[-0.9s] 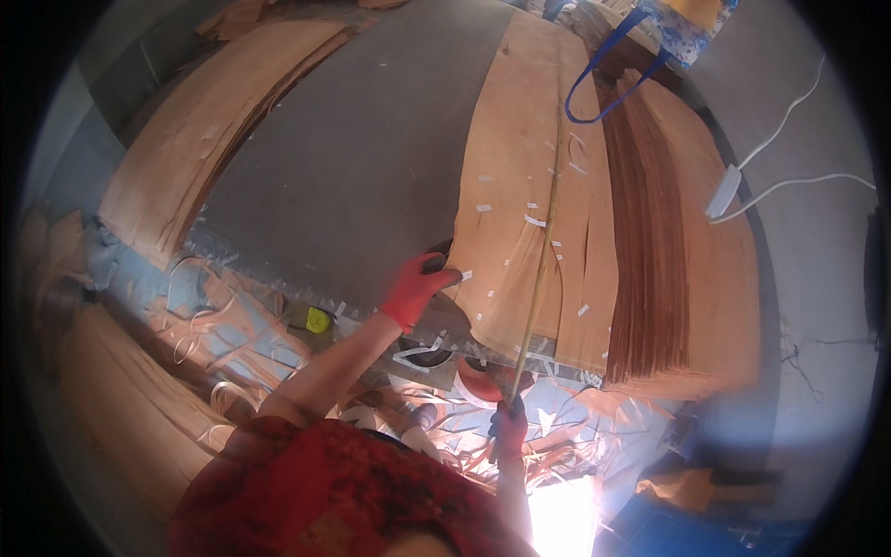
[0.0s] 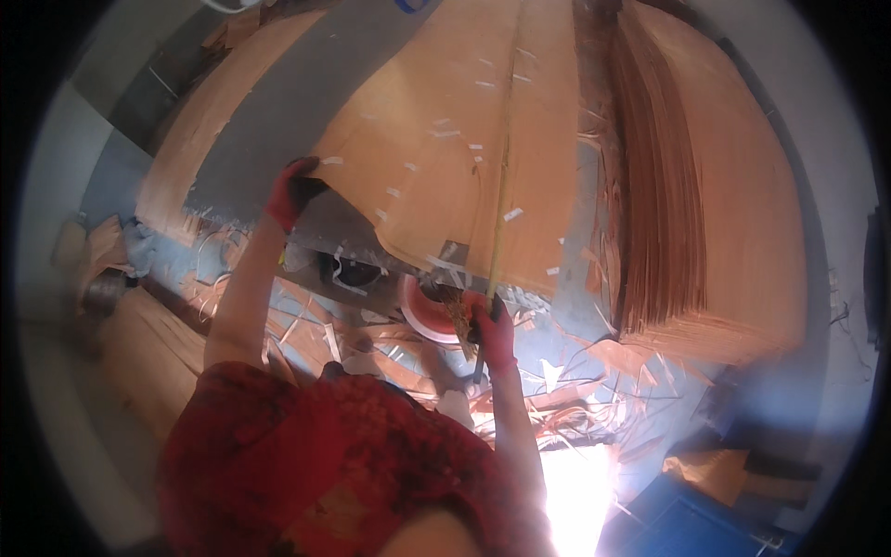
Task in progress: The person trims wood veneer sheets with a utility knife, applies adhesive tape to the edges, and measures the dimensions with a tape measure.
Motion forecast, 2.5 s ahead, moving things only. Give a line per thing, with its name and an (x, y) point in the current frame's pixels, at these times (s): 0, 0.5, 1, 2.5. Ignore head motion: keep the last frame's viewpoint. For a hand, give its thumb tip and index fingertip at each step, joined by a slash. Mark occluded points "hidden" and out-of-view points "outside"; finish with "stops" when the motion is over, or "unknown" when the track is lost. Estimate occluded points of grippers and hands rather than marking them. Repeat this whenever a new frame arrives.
taped wood veneer sheet: (459, 150) (460, 177) (446, 181) (462, 140)
yellow measuring tape: (504, 156) (525, 179) (522, 184) (529, 127)
utility knife: (479, 365) (505, 368) (510, 370) (513, 368)
left hand: (299, 164)/(312, 158) (345, 247)/(339, 228) (450, 277)/(451, 248) (430, 258)/(433, 230)
right hand: (477, 305)/(479, 296) (501, 315)/(503, 308) (507, 314)/(510, 313) (516, 301)/(512, 307)

